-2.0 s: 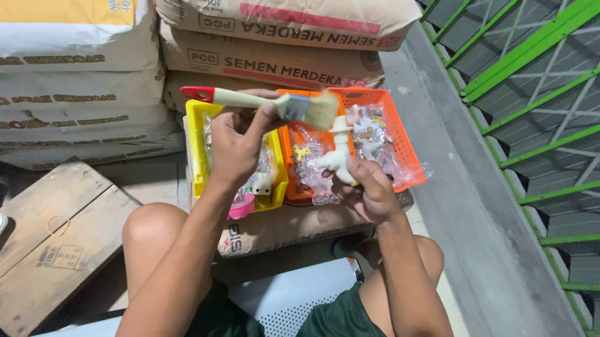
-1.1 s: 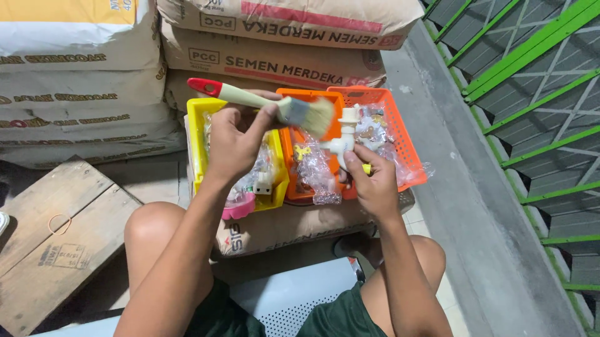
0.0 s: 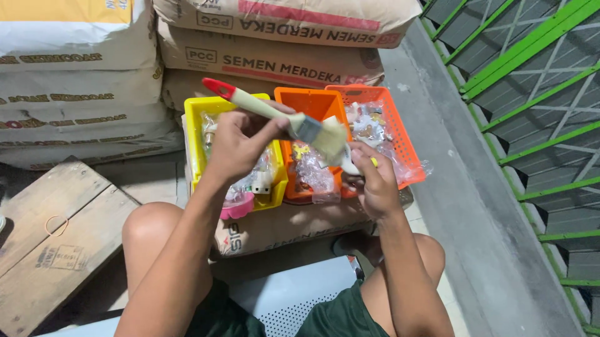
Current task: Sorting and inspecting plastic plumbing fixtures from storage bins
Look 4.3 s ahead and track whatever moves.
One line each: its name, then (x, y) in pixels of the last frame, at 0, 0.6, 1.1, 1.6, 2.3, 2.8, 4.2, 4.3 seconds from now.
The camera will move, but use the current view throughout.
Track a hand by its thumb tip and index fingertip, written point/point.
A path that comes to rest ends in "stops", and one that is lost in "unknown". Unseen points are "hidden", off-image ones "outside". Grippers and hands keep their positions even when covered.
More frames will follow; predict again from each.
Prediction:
cream paintbrush with red tip: (279, 116) (308, 149) (288, 126) (267, 107) (264, 124) (265, 129) (281, 132) (288, 140)
white plastic faucet with yellow nozzle: (348, 156) (343, 145) (357, 143) (347, 147) (335, 129) (333, 138) (343, 141) (347, 138)
left hand: (286, 121)/(291, 109) (314, 156)/(321, 146) (298, 134)/(303, 123) (279, 111)/(283, 98) (287, 120)/(281, 110) (287, 131)/(285, 119) (306, 134)/(300, 122) (308, 140)/(306, 131)
right hand: (354, 153)/(341, 148) (355, 145)/(343, 139) (360, 146)/(348, 144) (362, 145)/(350, 145) (341, 131)/(337, 132) (343, 130)/(339, 143) (351, 137)/(343, 147) (356, 135)/(347, 142)

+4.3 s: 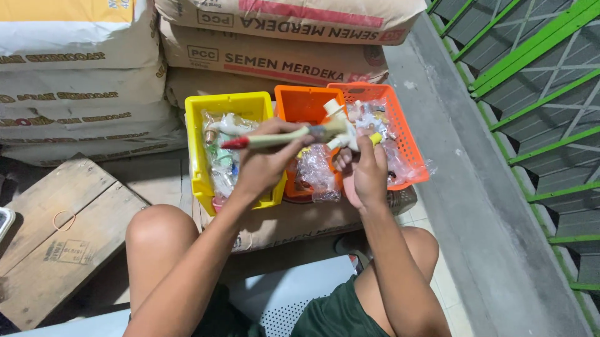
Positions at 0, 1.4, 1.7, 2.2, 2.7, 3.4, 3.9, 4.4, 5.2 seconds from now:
cream paintbrush with red tip: (286, 139) (273, 121) (264, 115) (271, 119) (287, 131) (270, 117) (215, 91) (277, 122) (264, 113)
white plastic faucet with yellow nozzle: (347, 137) (342, 141) (353, 134) (344, 139) (349, 137) (348, 140) (367, 141) (344, 144) (340, 142)
left hand: (307, 139)/(305, 130) (294, 122)/(290, 116) (285, 117)/(281, 110) (295, 123)/(289, 112) (310, 132)/(307, 120) (295, 119)/(291, 112) (218, 79)/(224, 83) (300, 130)/(298, 120) (287, 115)/(288, 108)
right hand: (356, 134)/(347, 141) (348, 139)/(340, 146) (362, 135)/(357, 143) (354, 137)/(343, 142) (361, 136)/(355, 142) (361, 136)/(351, 143) (378, 133)/(358, 136) (350, 138)/(339, 135) (351, 138)/(343, 130)

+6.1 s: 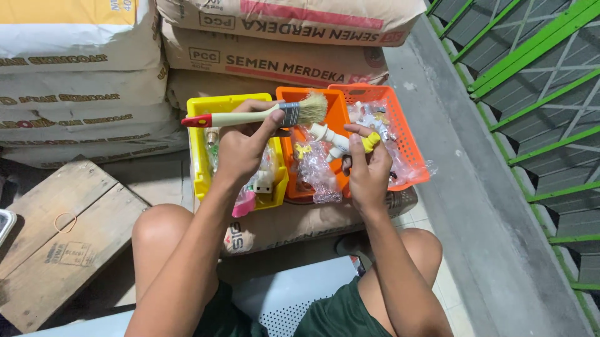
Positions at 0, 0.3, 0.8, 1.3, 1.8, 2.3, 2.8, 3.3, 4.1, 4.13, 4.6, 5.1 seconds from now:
cream paintbrush with red tip: (258, 116) (268, 121) (284, 130) (277, 124) (261, 115) (286, 128) (273, 118) (272, 120) (277, 121) (269, 118) (270, 115) (254, 107)
white plastic faucet with yellow nozzle: (342, 143) (345, 142) (348, 143) (348, 145) (349, 138) (354, 146) (345, 148) (361, 136) (349, 144) (344, 147) (351, 149) (352, 137)
left hand: (280, 113)/(279, 106) (293, 123)/(290, 114) (308, 137)/(307, 128) (300, 129)/(298, 120) (285, 113)/(287, 105) (307, 133)/(309, 123) (296, 123)/(297, 116) (297, 121)/(298, 114) (303, 127)/(303, 119) (296, 122)/(296, 114) (295, 120)/(295, 113) (274, 107)/(279, 104)
right hand: (354, 135)/(347, 127) (357, 130)/(347, 128) (361, 136)/(352, 136) (361, 140)/(352, 137) (360, 134)/(350, 128) (370, 140)/(359, 139) (357, 145)/(347, 133) (373, 135)/(368, 123) (363, 141)/(356, 132) (360, 143)/(352, 133) (364, 143)/(351, 136) (353, 138)/(356, 121)

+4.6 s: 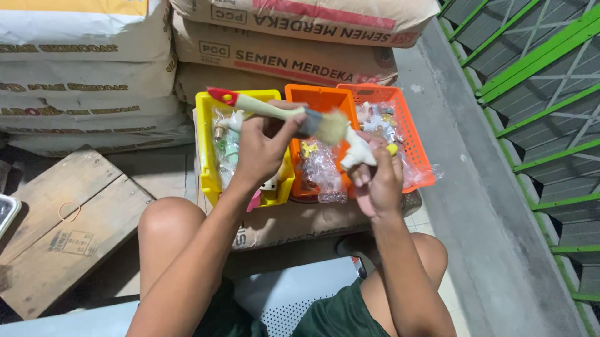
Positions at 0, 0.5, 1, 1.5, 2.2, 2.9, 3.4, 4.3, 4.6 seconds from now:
cream paintbrush with red tip: (279, 112) (264, 104) (274, 114) (270, 109) (270, 108) (277, 112) (282, 116) (258, 100) (258, 102)
white plastic faucet with yellow nozzle: (359, 150) (361, 137) (357, 140) (359, 140) (361, 139) (364, 139) (356, 148) (352, 139) (356, 134)
left hand: (305, 119)/(305, 112) (284, 104)/(290, 101) (300, 113)/(300, 104) (292, 108)/(294, 101) (292, 108)/(296, 105) (301, 111)/(306, 111) (304, 124)/(304, 119) (281, 98)/(285, 97) (287, 104)/(288, 110)
right hand: (373, 145)/(360, 137) (362, 139)/(365, 122) (357, 148)/(367, 135) (360, 146)/(368, 141) (363, 148)/(369, 141) (375, 140)/(370, 136) (367, 147)/(364, 143) (357, 145)/(368, 138) (354, 147)/(369, 136)

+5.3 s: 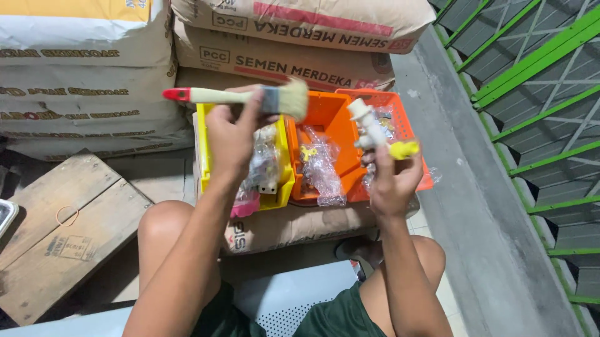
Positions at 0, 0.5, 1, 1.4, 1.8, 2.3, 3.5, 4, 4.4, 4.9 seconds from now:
cream paintbrush with red tip: (238, 97) (285, 122) (290, 123) (279, 116) (282, 116) (269, 108) (269, 109) (308, 136) (383, 125) (384, 163)
white plastic faucet with yellow nozzle: (375, 137) (349, 141) (362, 142) (355, 144) (354, 145) (367, 138) (363, 141) (312, 150) (318, 148) (304, 131)
left hand: (258, 93)/(262, 93) (312, 128)/(312, 125) (307, 122)/(309, 123) (297, 118)/(301, 118) (293, 115)/(296, 121) (281, 105)/(286, 113) (293, 113)/(293, 110) (316, 128)/(320, 139) (319, 133)/(333, 129) (283, 108)/(315, 112)
right hand: (380, 145)/(384, 145) (362, 152)/(355, 147) (371, 150)/(372, 145) (361, 159)/(371, 152) (365, 159)/(373, 155) (368, 156)/(377, 153) (375, 146)/(376, 146) (306, 180)/(318, 182) (398, 136)/(396, 127) (387, 136)/(379, 128)

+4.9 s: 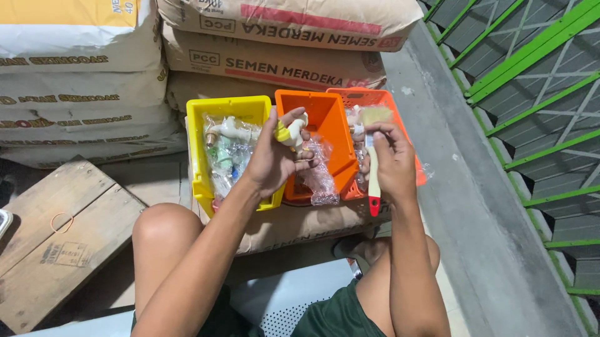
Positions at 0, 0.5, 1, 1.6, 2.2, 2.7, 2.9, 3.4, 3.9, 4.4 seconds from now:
cream paintbrush with red tip: (375, 161) (385, 138) (383, 163) (369, 170) (377, 155) (372, 157) (374, 157) (373, 166) (394, 157) (391, 158)
white plastic faucet with yellow nozzle: (294, 131) (303, 141) (314, 148) (311, 148) (318, 154) (311, 150) (292, 139) (290, 137) hidden hidden
left hand: (272, 110)/(305, 113) (285, 116)/(317, 126) (305, 124)/(334, 128) (305, 130)/(326, 133) (322, 137)/(334, 169) (300, 138)/(317, 167) (270, 117)/(309, 139) (293, 115)/(304, 134) (174, 204)/(228, 206) (240, 159)/(272, 158)
right hand: (377, 134)/(369, 127) (362, 138)/(364, 122) (350, 143)/(353, 155) (347, 154)/(346, 163) (361, 143)/(357, 155) (349, 146)/(349, 162) (340, 147)/(345, 169) (343, 153)/(343, 165) (378, 141)/(369, 156) (369, 142)/(360, 157)

